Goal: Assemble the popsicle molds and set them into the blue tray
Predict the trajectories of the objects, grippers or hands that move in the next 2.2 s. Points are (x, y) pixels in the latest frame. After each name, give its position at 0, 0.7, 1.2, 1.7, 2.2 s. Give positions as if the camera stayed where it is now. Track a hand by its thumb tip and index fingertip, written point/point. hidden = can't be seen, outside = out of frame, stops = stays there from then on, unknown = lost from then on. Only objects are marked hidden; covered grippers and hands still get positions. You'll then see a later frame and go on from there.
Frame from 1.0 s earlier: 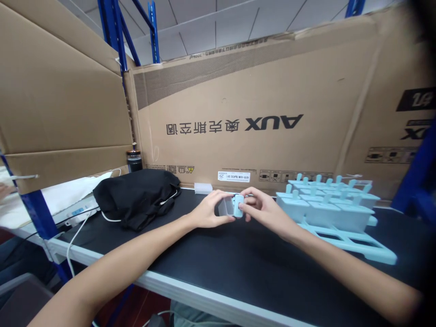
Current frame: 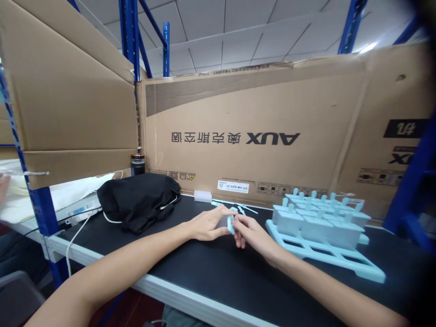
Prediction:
translucent popsicle mold: (223, 223) (219, 218) (216, 215) (216, 215) (217, 219)
blue mold lid: (231, 224) (227, 218) (222, 215) (222, 216) (223, 220)
left hand: (231, 229)/(237, 210) (228, 225)/(232, 214) (225, 220)/(226, 215) (225, 220)/(225, 214) (226, 228)/(224, 220)
right hand: (230, 216)/(233, 227) (229, 216)/(228, 222) (247, 216)/(245, 216) stops

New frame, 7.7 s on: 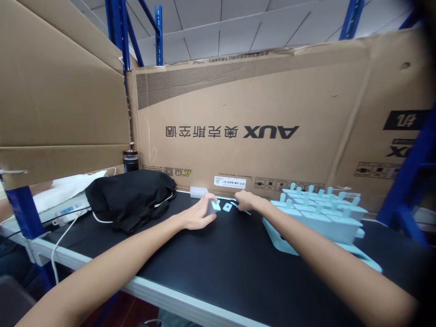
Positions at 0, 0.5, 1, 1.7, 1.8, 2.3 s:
translucent popsicle mold: (210, 207) (215, 210) (220, 212) stops
blue popsicle stick: (241, 208) (224, 181) (221, 192) (221, 200) (221, 199) (225, 198)
left hand: (215, 216)/(218, 202) (217, 211)/(213, 199) (220, 215)/(213, 200) (216, 221)/(222, 208) (216, 221)/(222, 210) (217, 222)/(219, 215)
right hand: (243, 209)/(241, 207) (224, 182)/(224, 181) (219, 204)/(216, 196) (220, 219)/(219, 198) (219, 218)/(220, 194) (219, 219)/(215, 199)

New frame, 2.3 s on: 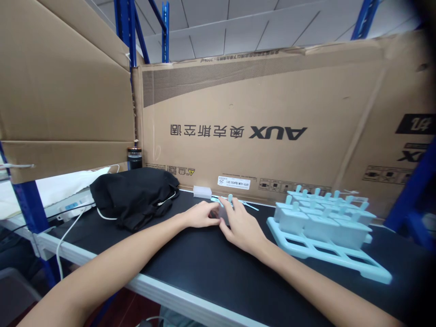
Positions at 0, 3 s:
translucent popsicle mold: (223, 215) (371, 242)
blue mold lid: (226, 203) (374, 234)
blue popsicle stick: (230, 198) (378, 226)
left hand: (220, 222)/(222, 215) (234, 190)/(233, 189)
right hand: (223, 219)/(220, 199) (225, 186)/(223, 182)

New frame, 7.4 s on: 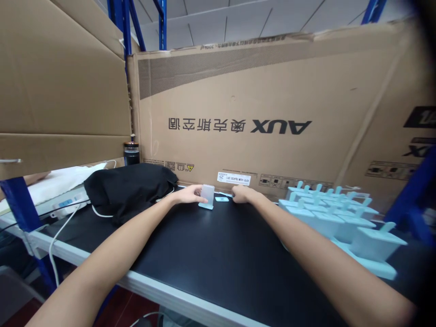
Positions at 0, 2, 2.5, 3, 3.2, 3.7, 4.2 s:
translucent popsicle mold: hidden (340, 226) (337, 232) (346, 240) stops
blue mold lid: hidden (344, 213) (339, 219) (347, 227) stops
blue mold lid: (222, 199) (222, 199) (222, 199) (222, 199) (222, 199) (222, 187) (216, 181)
blue popsicle stick: hidden (354, 206) (341, 212) (351, 219) stops
blue popsicle stick: (223, 193) (250, 202) (254, 212) (232, 213) stops
right hand: (236, 199)/(233, 196) (349, 226)/(354, 224) (348, 230)/(340, 223) (336, 223)/(339, 195) (249, 211)/(244, 205) (224, 188)/(223, 190) (217, 180)/(221, 183)

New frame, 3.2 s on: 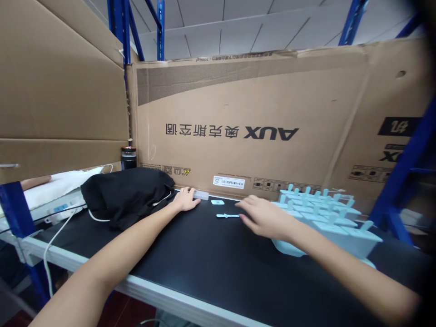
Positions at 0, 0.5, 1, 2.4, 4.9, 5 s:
translucent popsicle mold: (200, 195) (204, 190) (204, 188) (206, 192) (298, 232) (298, 232)
blue mold lid: (218, 202) (218, 191) (212, 185) (211, 190) (299, 218) (300, 219)
blue popsicle stick: (228, 215) (228, 215) (228, 215) (226, 199) (301, 212) (302, 211)
left hand: (201, 200)/(197, 193) (205, 197)/(201, 183) (213, 195)/(212, 176) (214, 198)/(214, 186) (296, 247)/(285, 232) (296, 247)/(285, 232)
right hand: (244, 214)/(239, 208) (220, 192)/(219, 195) (213, 184)/(217, 187) (225, 194)/(227, 198) (299, 221)/(305, 217) (298, 217)/(302, 217)

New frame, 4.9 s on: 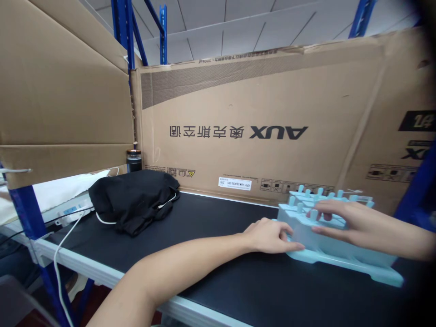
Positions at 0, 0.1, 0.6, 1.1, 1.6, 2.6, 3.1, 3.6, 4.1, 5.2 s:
translucent popsicle mold: (311, 236) (311, 236) (308, 237) (306, 237) (305, 237) (303, 238) (298, 236) stops
blue mold lid: (311, 222) (312, 222) (308, 222) (305, 223) (302, 222) (298, 223) stops
blue popsicle stick: (313, 214) (314, 214) (309, 214) (312, 213) (309, 214) (304, 216) hidden hidden hidden hidden
left hand: (308, 252)/(296, 236) (309, 252)/(296, 236) (307, 251)/(293, 238) (310, 249)/(287, 242) (305, 251)/(281, 243) stops
right hand: (311, 224)/(318, 220) (309, 220)/(314, 220) (307, 220)/(309, 214) (303, 220)/(306, 207) (301, 220)/(301, 209) (299, 221)/(301, 216) (295, 223)/(293, 211) (295, 222)/(291, 212) (296, 222)/(292, 213) (298, 221)/(294, 210)

